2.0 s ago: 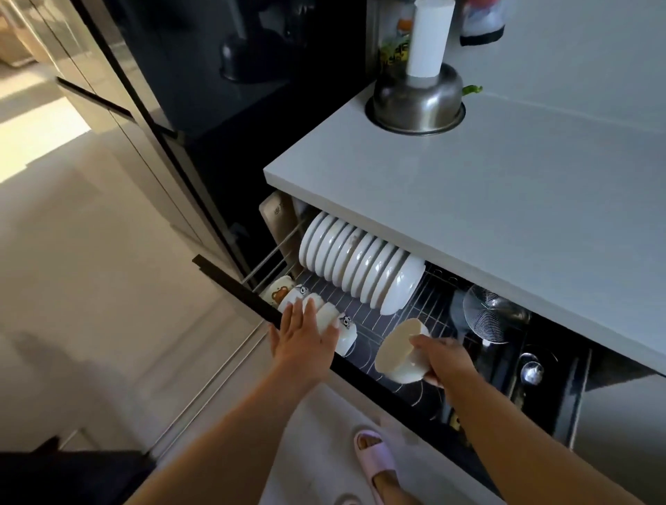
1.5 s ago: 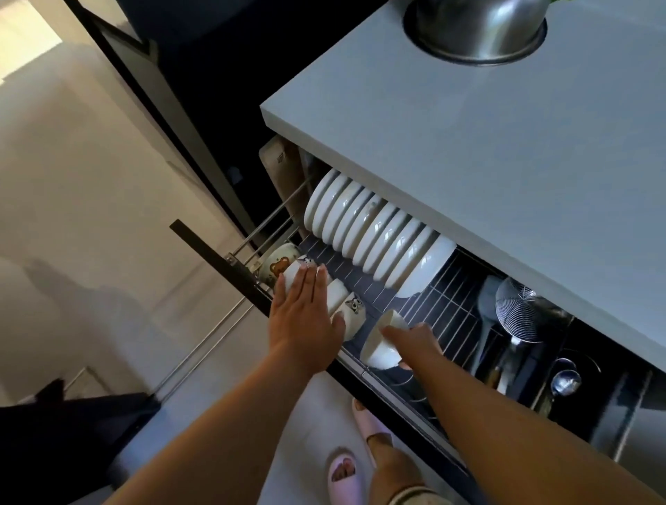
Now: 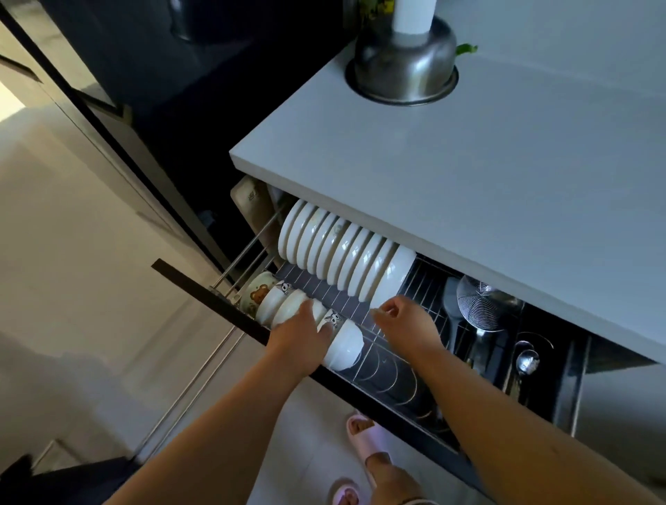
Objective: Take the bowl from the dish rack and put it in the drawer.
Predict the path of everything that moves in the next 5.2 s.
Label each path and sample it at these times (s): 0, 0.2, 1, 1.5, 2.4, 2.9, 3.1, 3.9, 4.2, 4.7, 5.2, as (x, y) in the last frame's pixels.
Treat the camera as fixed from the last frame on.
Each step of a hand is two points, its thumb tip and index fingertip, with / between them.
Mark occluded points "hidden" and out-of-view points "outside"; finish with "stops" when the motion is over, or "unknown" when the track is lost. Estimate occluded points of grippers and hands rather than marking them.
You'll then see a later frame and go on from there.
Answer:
left hand: (329, 320)/(311, 299) (362, 331)/(349, 305) outside outside outside outside outside unknown
right hand: (374, 310)/(380, 312) (417, 316)/(422, 314) outside unknown

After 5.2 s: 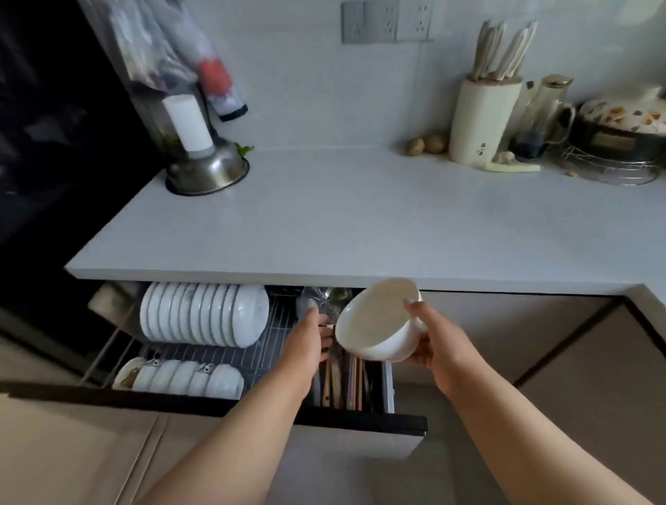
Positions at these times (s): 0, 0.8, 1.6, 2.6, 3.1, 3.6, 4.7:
white ceramic bowl: (379, 321) (275, 361) (265, 390) (252, 383) (264, 383) stops
left hand: (312, 301)/(330, 315) (171, 341)/(173, 340) (201, 353)/(185, 342) (206, 354)/(191, 346) (251, 339)/(246, 327) (388, 344)/(383, 329) outside
right hand: (403, 305)/(398, 313) (268, 346)/(294, 345) (247, 380)/(284, 365) (234, 343)/(257, 340) (300, 307)/(307, 312) (458, 335)/(462, 337) outside

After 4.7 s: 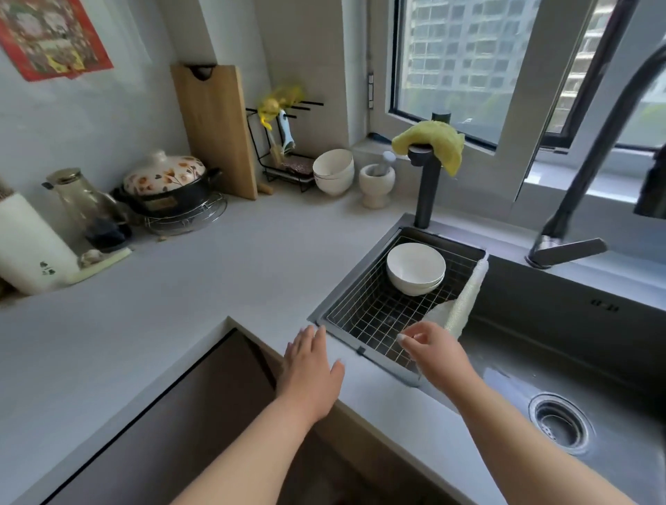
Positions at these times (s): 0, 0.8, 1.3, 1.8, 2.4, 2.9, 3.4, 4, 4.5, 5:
white ceramic bowl: (415, 267) (411, 258) (413, 253) (416, 251) (277, 341) outside outside outside outside outside
left hand: (339, 351)/(318, 317) (351, 307)/(335, 276) (350, 306)/(336, 277) (358, 262)/(357, 263) (246, 339)/(265, 333) outside outside outside outside outside
right hand: (398, 331)/(402, 333) (402, 290)/(413, 286) (408, 270)/(416, 278) (414, 289)/(426, 291) (309, 315)/(315, 309) (111, 470)/(113, 474) outside outside outside outside

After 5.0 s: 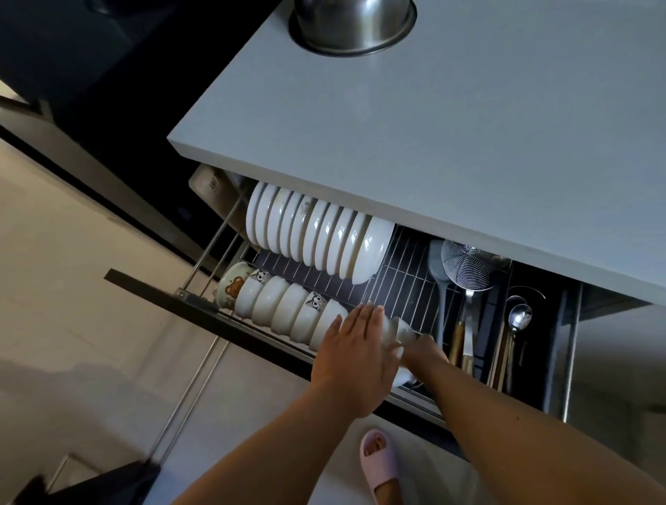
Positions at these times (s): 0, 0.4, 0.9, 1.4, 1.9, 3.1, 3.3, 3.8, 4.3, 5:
left hand: (397, 345)/(380, 298) (399, 343)/(381, 300) (537, 335)/(516, 305) outside outside outside outside outside unknown
right hand: (396, 346)/(407, 341) (409, 322)/(434, 323) (635, 333)/(633, 329) outside unknown

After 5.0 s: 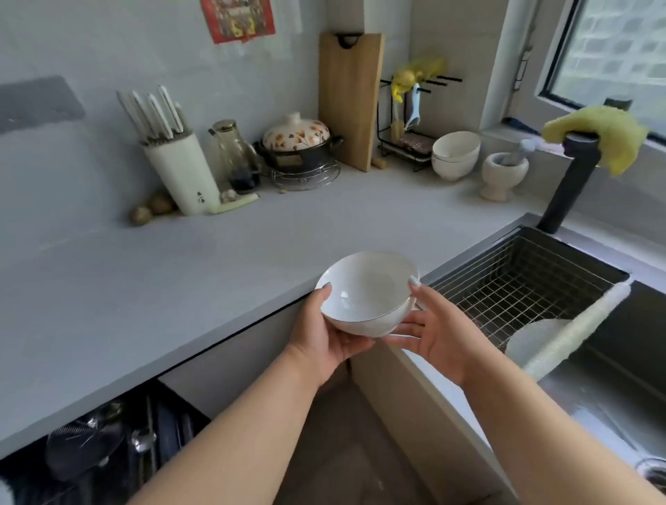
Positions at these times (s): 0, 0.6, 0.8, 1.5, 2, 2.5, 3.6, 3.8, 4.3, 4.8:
white ceramic bowl: (367, 294) (151, 403) (64, 470) outside outside outside outside outside stops
kitchen drawer with wire rack: (99, 448) (99, 448) (99, 448) (99, 448) (99, 448) (99, 448) (99, 448) outside outside outside
left hand: (333, 287)/(354, 295) (102, 417)/(137, 424) outside/(28, 496) outside outside outside outside outside outside outside
right hand: (406, 285)/(390, 297) (170, 386)/(171, 395) (89, 444)/(92, 452) outside outside outside outside outside outside (5, 485)/(10, 422)

